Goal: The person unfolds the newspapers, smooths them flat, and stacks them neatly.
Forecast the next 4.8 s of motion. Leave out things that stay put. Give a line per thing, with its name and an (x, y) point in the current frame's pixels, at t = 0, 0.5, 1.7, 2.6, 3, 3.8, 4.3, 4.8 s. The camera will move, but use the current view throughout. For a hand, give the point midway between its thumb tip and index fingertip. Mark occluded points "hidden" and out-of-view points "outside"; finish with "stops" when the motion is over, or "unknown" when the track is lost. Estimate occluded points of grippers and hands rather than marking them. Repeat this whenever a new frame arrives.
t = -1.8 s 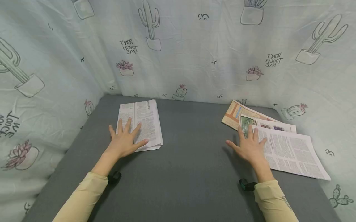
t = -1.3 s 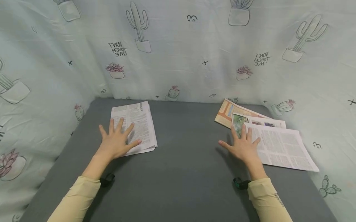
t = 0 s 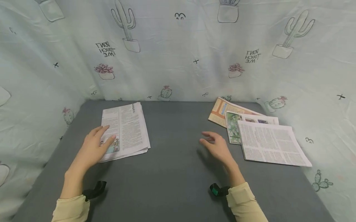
newspaper with red masthead: (125, 131) (125, 131) (125, 127) (125, 128) (130, 129) (174, 140) stops
left hand: (108, 132) (88, 141) (102, 144) (100, 145) (107, 147) (150, 155) (153, 158) (152, 158)
right hand: (200, 137) (170, 139) (150, 136) (142, 140) (148, 142) (193, 158) (197, 159) (197, 158)

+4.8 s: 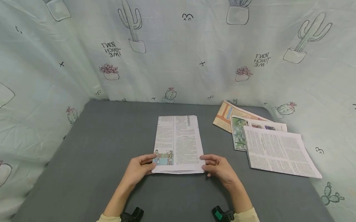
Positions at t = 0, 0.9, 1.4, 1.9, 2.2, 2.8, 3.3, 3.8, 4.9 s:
newspaper with red masthead: (179, 144) (178, 144) (175, 143) (175, 143) (175, 144) (176, 144) (176, 144) (183, 144) (171, 143)
left hand: (154, 161) (160, 158) (191, 156) (191, 158) (188, 160) (186, 159) (185, 159) (179, 156) (122, 156)
right hand: (200, 164) (202, 161) (194, 159) (190, 162) (193, 164) (195, 164) (196, 165) (202, 162) (214, 160)

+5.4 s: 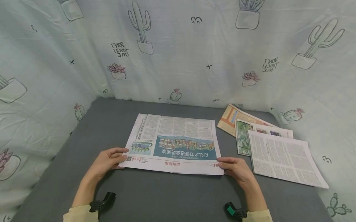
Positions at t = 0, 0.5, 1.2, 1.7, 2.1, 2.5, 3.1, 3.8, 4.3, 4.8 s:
left hand: (125, 155) (124, 155) (122, 153) (121, 155) (121, 154) (120, 153) (122, 155) (122, 153) (120, 151) (119, 151)

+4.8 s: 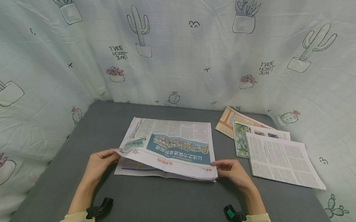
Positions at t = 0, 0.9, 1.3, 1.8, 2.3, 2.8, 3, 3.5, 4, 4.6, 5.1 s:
newspaper with red masthead: (169, 148) (172, 147) (172, 143) (172, 130) (173, 129) (169, 137) (168, 142) (166, 146) stops
left hand: (118, 153) (118, 148) (119, 118) (131, 107) (135, 120) (132, 125) (131, 128) (128, 132) stops
right hand: (212, 169) (220, 155) (227, 121) (219, 99) (203, 122) (203, 128) (204, 133) (206, 133) stops

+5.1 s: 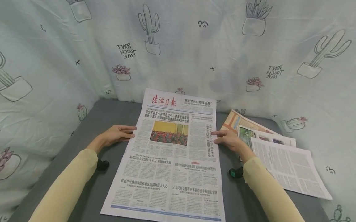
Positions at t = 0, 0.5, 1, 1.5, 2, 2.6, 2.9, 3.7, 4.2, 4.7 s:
left hand: (132, 133) (142, 135) (211, 162) (204, 162) (202, 162) (203, 165) stops
right hand: (211, 138) (218, 155) (214, 159) (204, 165) (206, 165) (211, 164) (210, 165) (211, 169) (214, 169) (218, 168)

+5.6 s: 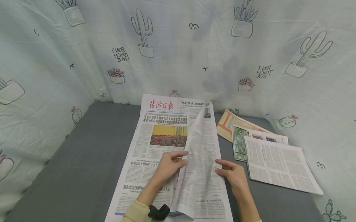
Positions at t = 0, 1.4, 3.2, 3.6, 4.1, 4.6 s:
newspaper with red masthead: (174, 150) (151, 155) (161, 150) stops
left hand: (186, 158) (84, 148) (66, 147) (66, 147) (66, 146) (93, 140)
right hand: (215, 167) (234, 166) (250, 175) (250, 176) (251, 176) (267, 183)

